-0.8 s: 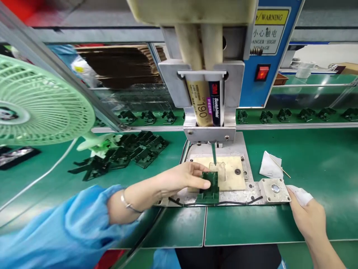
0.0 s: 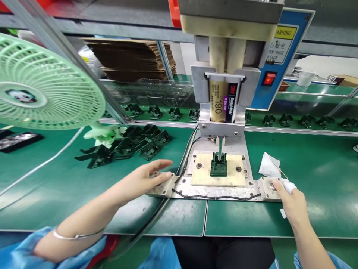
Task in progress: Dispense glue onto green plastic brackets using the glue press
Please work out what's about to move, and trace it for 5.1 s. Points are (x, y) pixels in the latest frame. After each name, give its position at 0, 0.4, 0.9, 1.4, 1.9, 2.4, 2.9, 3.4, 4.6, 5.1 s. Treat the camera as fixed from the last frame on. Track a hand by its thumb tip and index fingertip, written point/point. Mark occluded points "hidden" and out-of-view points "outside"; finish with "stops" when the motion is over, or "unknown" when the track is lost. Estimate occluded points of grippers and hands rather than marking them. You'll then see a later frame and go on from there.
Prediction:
left hand: (177, 171)/(175, 165) (164, 174)/(167, 168) (165, 174)/(167, 169) (165, 174)/(167, 169) (166, 175)/(167, 170) (166, 174)/(167, 169) (165, 175)/(166, 169) (166, 174)/(166, 169) (167, 173)/(166, 170) (223, 174)/(222, 153)

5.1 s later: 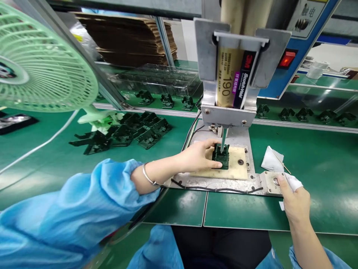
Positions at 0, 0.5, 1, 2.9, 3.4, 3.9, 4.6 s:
green plastic bracket: (220, 157) (211, 201) (222, 261) hidden hidden hidden hidden
green plastic bracket: hidden hidden hidden hidden hidden (204, 175) (223, 157)
left hand: (225, 166)/(224, 144) (223, 196)/(214, 187) outside/(209, 255) unknown
right hand: (278, 175)/(278, 176) (280, 174)/(280, 174) outside unknown

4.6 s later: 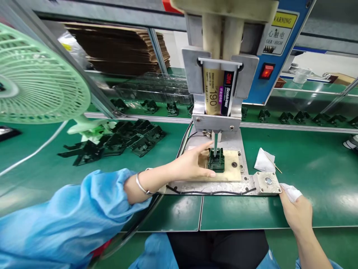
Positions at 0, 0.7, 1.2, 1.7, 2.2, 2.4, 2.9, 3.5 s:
left hand: (216, 174)/(213, 144) (215, 168)/(218, 149) (175, 163)/(173, 145) (160, 182)/(157, 174) (224, 198)/(220, 173) (186, 180)/(187, 168) (157, 171)/(159, 167) (156, 171)/(158, 168)
right hand: (279, 188)/(277, 186) (278, 177)/(278, 179) (278, 176)/(277, 181) (270, 175)/(274, 177) stops

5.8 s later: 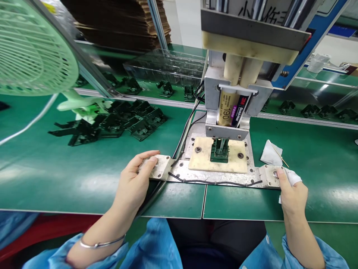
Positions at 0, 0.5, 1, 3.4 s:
green plastic bracket: (219, 151) (219, 151) (219, 151) (201, 263)
right hand: (278, 168)/(278, 171) (278, 168)/(277, 171) (278, 168)/(277, 170) outside/(249, 268)

